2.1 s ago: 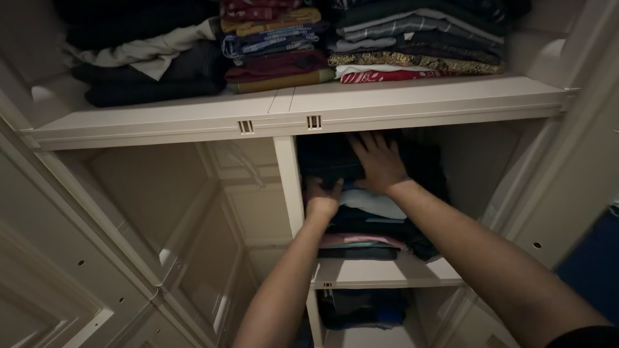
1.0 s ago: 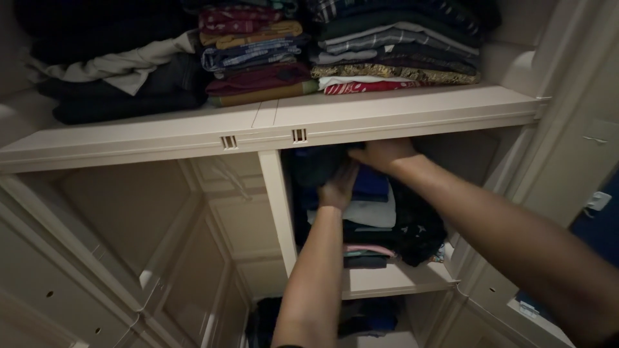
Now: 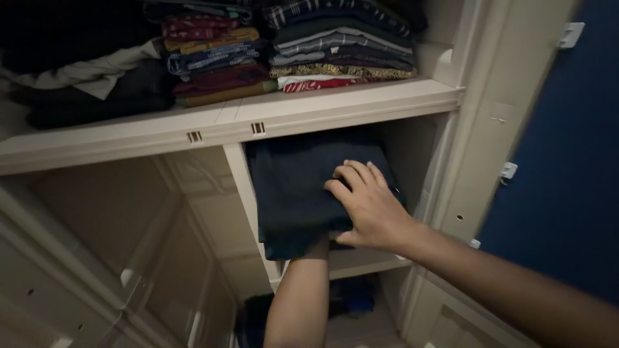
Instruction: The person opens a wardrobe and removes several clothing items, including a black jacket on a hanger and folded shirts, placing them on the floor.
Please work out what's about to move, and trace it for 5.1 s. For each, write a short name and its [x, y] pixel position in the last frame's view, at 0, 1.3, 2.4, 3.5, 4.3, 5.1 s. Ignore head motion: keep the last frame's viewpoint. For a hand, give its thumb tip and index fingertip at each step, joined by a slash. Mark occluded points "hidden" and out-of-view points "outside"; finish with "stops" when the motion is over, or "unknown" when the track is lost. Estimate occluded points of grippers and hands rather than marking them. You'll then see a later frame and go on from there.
stack of folded clothes with black printed shirt on top: [311, 189] outside hidden hidden hidden hidden
left hand: [303, 183]/[316, 169] outside unknown
right hand: [336, 237]/[327, 184] outside unknown

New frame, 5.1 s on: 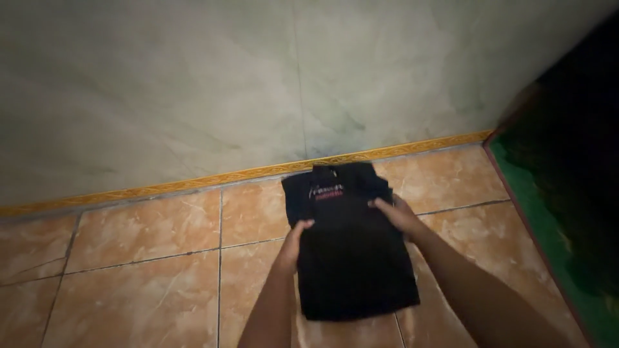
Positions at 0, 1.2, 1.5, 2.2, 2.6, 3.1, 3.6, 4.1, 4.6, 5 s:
stack of folded clothes with black printed shirt on top: [351, 243] outside stops
left hand: [310, 220]/[322, 219] outside unknown
right hand: [373, 201]/[373, 197] outside/[102, 282] outside unknown

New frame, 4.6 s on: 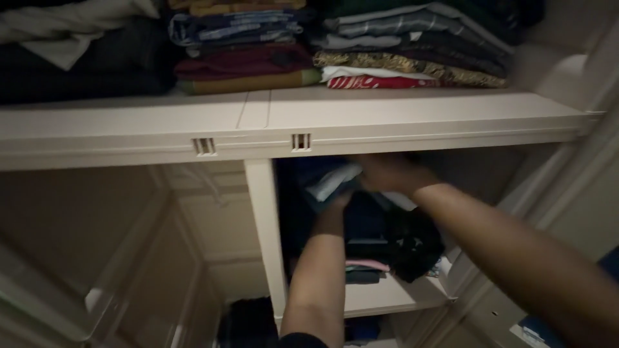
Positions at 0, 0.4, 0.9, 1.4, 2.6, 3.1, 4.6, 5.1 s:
stack of folded clothes with royal blue shirt on top: [334, 176] [330, 188] [348, 231] [351, 269] outside hidden outside outside
left hand: [336, 165]/[352, 155] [329, 179]/[346, 166] [319, 230]/[338, 215] [307, 319]/[333, 294] unknown
right hand: [361, 175]/[348, 153] [354, 221]/[344, 180] [360, 253]/[369, 241] [435, 262]/[398, 261] outside unknown

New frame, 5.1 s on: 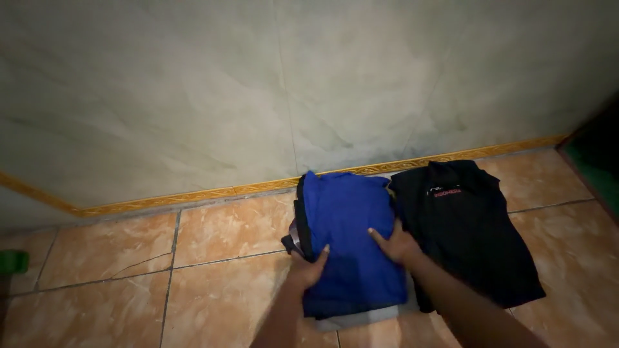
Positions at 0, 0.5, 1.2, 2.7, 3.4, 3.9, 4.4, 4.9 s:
stack of folded clothes with royal blue shirt on top: [349, 246] [371, 269] [371, 269] hidden hidden hidden hidden hidden
left hand: [329, 247]/[296, 248] [402, 227]/[382, 207] outside unknown
right hand: [369, 230]/[400, 213] [455, 224]/[472, 200] outside unknown

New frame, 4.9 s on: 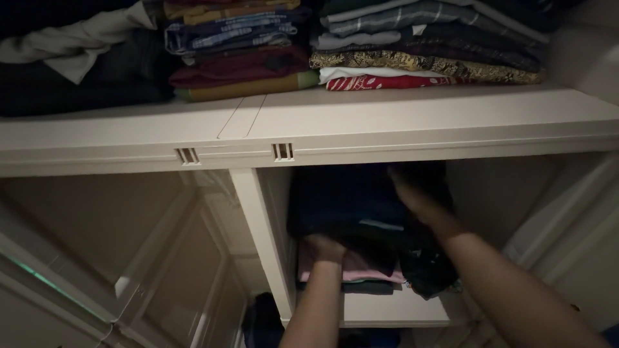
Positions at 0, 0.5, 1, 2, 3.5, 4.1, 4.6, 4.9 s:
stack of folded clothes with navy shirt on top: [350, 205] [349, 211] [350, 213] [353, 218] [380, 228] outside outside outside
left hand: [305, 216]/[325, 196] [305, 212]/[324, 192] [297, 214]/[312, 198] [298, 213]/[307, 201] [294, 201]/[332, 201] outside/[326, 331] outside outside
right hand: [385, 173]/[391, 167] [391, 182]/[378, 200] [385, 174]/[373, 180] [389, 185]/[379, 198] [430, 184]/[412, 188] [466, 304]/[444, 278] outside outside

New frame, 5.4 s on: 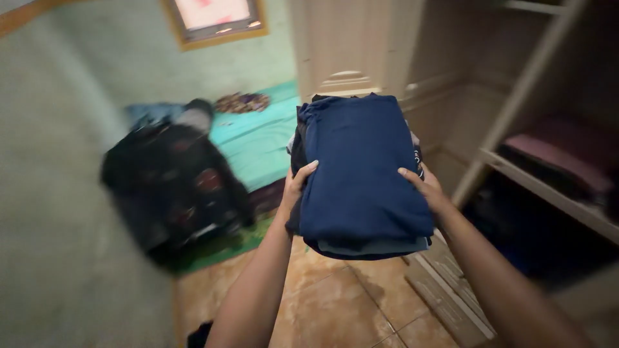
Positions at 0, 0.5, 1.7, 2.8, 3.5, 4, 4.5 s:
stack of folded clothes with navy shirt on top: [361, 174] [206, 216] outside outside outside outside outside
left hand: [311, 163]/[316, 156] [151, 243]/[147, 229] outside outside outside outside outside
right hand: [402, 169]/[401, 162] [242, 193]/[238, 182] outside outside outside outside outside

